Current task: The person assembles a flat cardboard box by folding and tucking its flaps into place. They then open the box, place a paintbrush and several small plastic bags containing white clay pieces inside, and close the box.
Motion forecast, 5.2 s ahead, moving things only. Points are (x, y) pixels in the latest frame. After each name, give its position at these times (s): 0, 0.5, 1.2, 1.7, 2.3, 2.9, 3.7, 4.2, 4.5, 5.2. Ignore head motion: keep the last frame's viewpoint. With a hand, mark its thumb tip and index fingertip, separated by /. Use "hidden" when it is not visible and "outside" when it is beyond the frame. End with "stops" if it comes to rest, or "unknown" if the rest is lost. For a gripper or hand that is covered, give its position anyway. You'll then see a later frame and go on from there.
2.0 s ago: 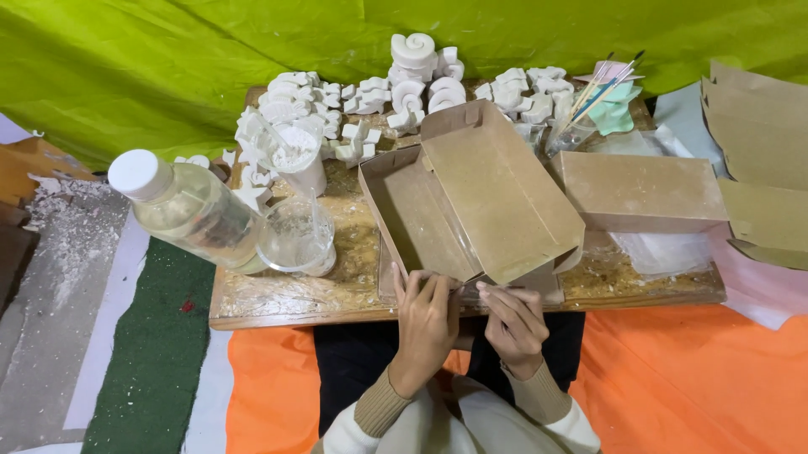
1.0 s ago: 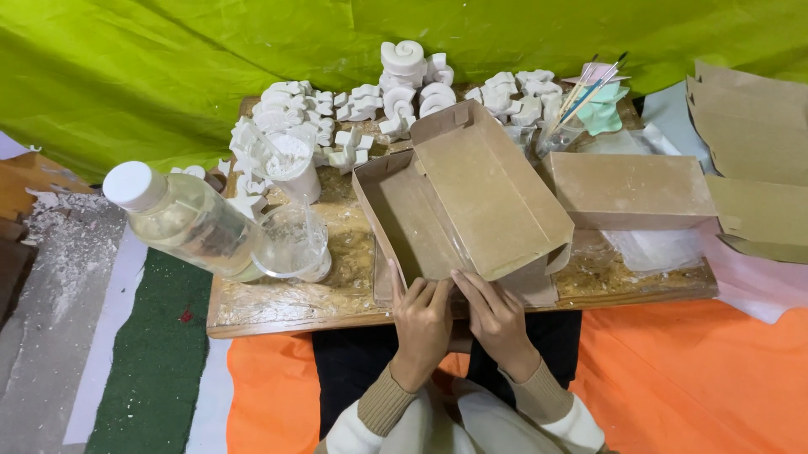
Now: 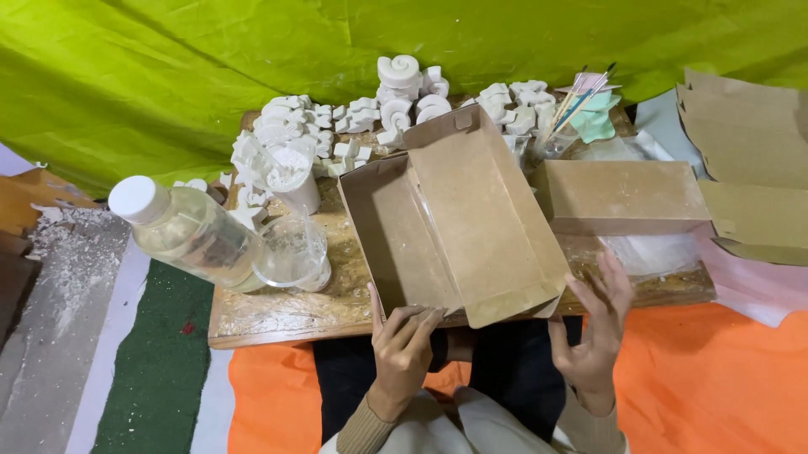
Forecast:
brown cardboard box: (452, 219) (460, 235) (461, 234) (465, 237) (451, 229) stops
left hand: (429, 319)/(442, 307) (411, 313)/(424, 309) (496, 311)/(503, 303) (493, 322)/(505, 318) (507, 330)/(500, 339) (511, 330)/(509, 327) (500, 303)/(503, 297) (495, 305)/(506, 299) (496, 304)/(509, 299) (502, 299)/(507, 300)
right hand: (551, 316)/(569, 280) (545, 320)/(554, 310) (542, 314)/(551, 309) (563, 302)/(561, 306) (523, 308)/(525, 306) (522, 345)/(534, 298) (522, 296)/(518, 311) (530, 290)/(524, 305) (521, 292)/(516, 306) (522, 293)/(516, 313)

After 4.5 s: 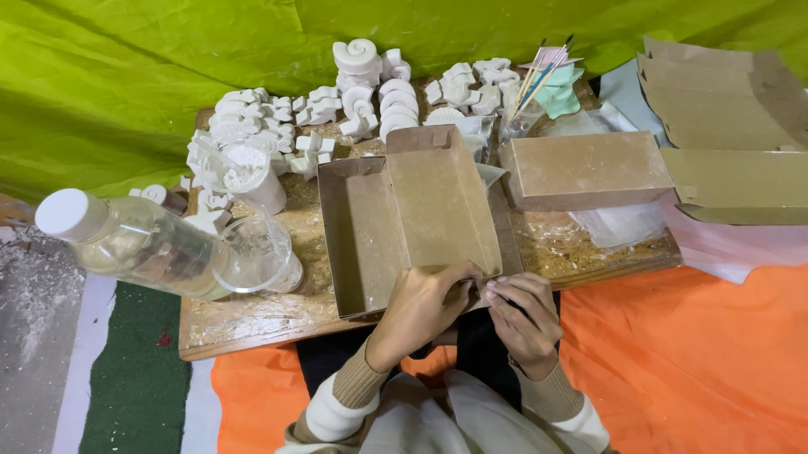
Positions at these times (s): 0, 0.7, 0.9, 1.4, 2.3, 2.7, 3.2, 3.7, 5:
brown cardboard box: (410, 218) (408, 218) (407, 218) (405, 224) (406, 216) (424, 214) (445, 232) (438, 223) (435, 219)
left hand: (464, 288)/(476, 283) (469, 283)/(474, 283) (463, 288)/(471, 281) (476, 308)/(473, 292) (391, 324)/(386, 289) (421, 326)/(426, 309) (430, 303)/(421, 287) (376, 245)/(362, 214) (369, 232)/(330, 184)
right hand: (485, 275)/(481, 290) (487, 276)/(483, 296) (486, 293)/(489, 300) (490, 307)/(489, 289) (520, 267)/(501, 263) (522, 272)/(562, 244) (516, 273)/(547, 242) (509, 210)/(529, 179) (509, 190)/(525, 170)

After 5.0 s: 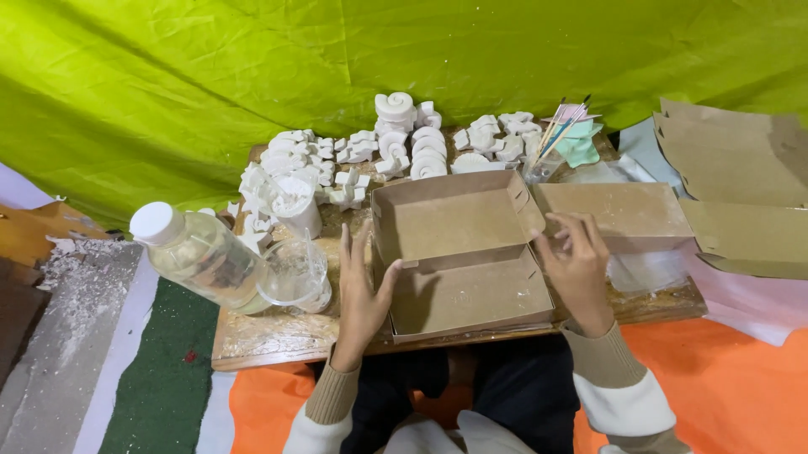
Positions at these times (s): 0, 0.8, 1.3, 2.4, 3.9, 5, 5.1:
brown cardboard box: (463, 255) (469, 273) (470, 301) (458, 292) (455, 297) (454, 307) (457, 300)
left hand: (401, 264)/(369, 217) (369, 295)/(375, 256) (381, 356)/(404, 304) (405, 334)/(360, 280) (412, 339)/(386, 293) (401, 301)/(353, 268) (405, 302)/(394, 286)
right hand: (533, 231)/(549, 214) (553, 278)/(563, 251) (569, 336)/(550, 280) (501, 309)/(511, 278) (508, 326)/(534, 296) (502, 298)/(525, 265) (498, 290)/(511, 272)

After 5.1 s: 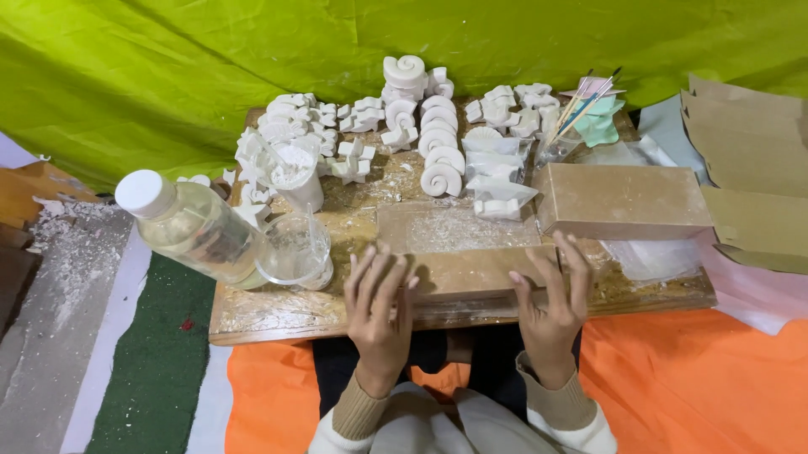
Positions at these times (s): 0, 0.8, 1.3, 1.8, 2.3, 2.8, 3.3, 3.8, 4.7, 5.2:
left hand: (412, 277)/(402, 261) (431, 292)/(434, 273) (395, 289)/(398, 285) (370, 294)/(378, 267) (381, 293)/(361, 255) (395, 297)/(378, 259) (384, 293)/(361, 257) (427, 294)/(391, 258) (456, 306)/(463, 289) (412, 294)/(418, 287)
right hand: (510, 268)/(526, 251) (492, 287)/(487, 276) (514, 279)/(516, 276) (561, 278)/(569, 259) (543, 291)/(562, 275) (530, 287)/(564, 249) (527, 297)/(550, 273) (524, 288)/(554, 256) (470, 298)/(468, 289) (510, 283)/(509, 283)

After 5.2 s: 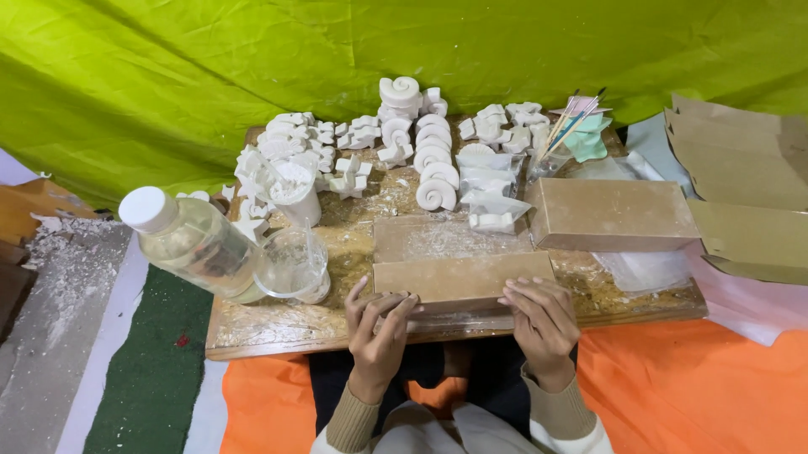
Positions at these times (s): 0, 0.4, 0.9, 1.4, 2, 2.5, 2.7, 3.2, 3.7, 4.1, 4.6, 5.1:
brown cardboard box: (463, 282) (462, 283) (459, 273) (453, 284) (443, 296) (477, 312) (459, 290) (444, 284) (454, 288) (451, 294) (467, 315) (475, 318)
left hand: (408, 303)/(414, 296) (410, 304)/(397, 302) (401, 311)/(351, 263) (414, 334)/(361, 286) (452, 334)/(452, 338) (499, 420)/(488, 395) (477, 385)/(409, 348) (465, 374)/(424, 294) (469, 390)/(432, 304) (431, 358)/(426, 311) (467, 396)/(425, 301) (474, 398)/(441, 302)
right hand: (504, 291)/(504, 291) (540, 285)/(569, 258) (536, 301)/(557, 277) (499, 315)/(515, 284) (461, 312)/(472, 267) (474, 387)/(511, 302) (462, 368)/(484, 316) (468, 368)/(461, 331) (457, 390)/(462, 353) (460, 397)/(457, 364) (498, 337)/(521, 282) (470, 260)/(464, 232)

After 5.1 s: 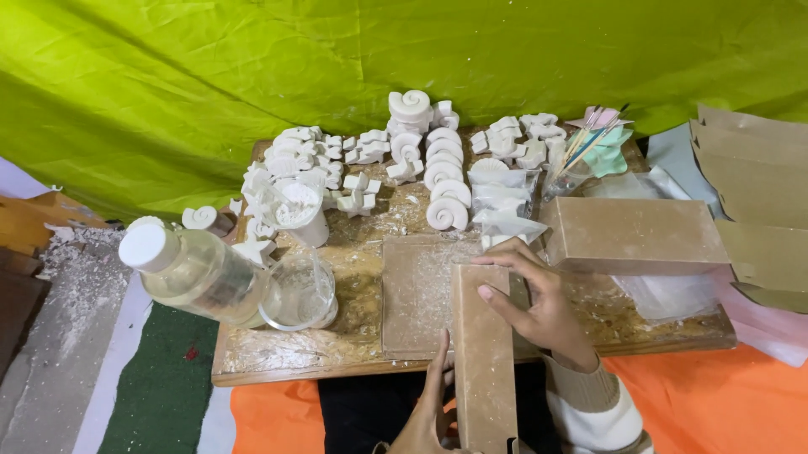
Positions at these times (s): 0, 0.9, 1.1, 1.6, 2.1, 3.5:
brown cardboard box: (485, 357) (473, 287) (478, 292) (483, 302) (439, 288) (454, 296)
left hand: (484, 448)/(448, 332) (458, 365)/(430, 257) (459, 365)/(433, 259) (491, 353)/(486, 340) (414, 342)/(409, 279) (428, 341)/(348, 279)
right hand: (479, 294)/(473, 265) (482, 352)/(485, 330) (482, 346)/(484, 338) (498, 359)/(497, 354) (462, 362)/(474, 243) (524, 376)/(517, 296)

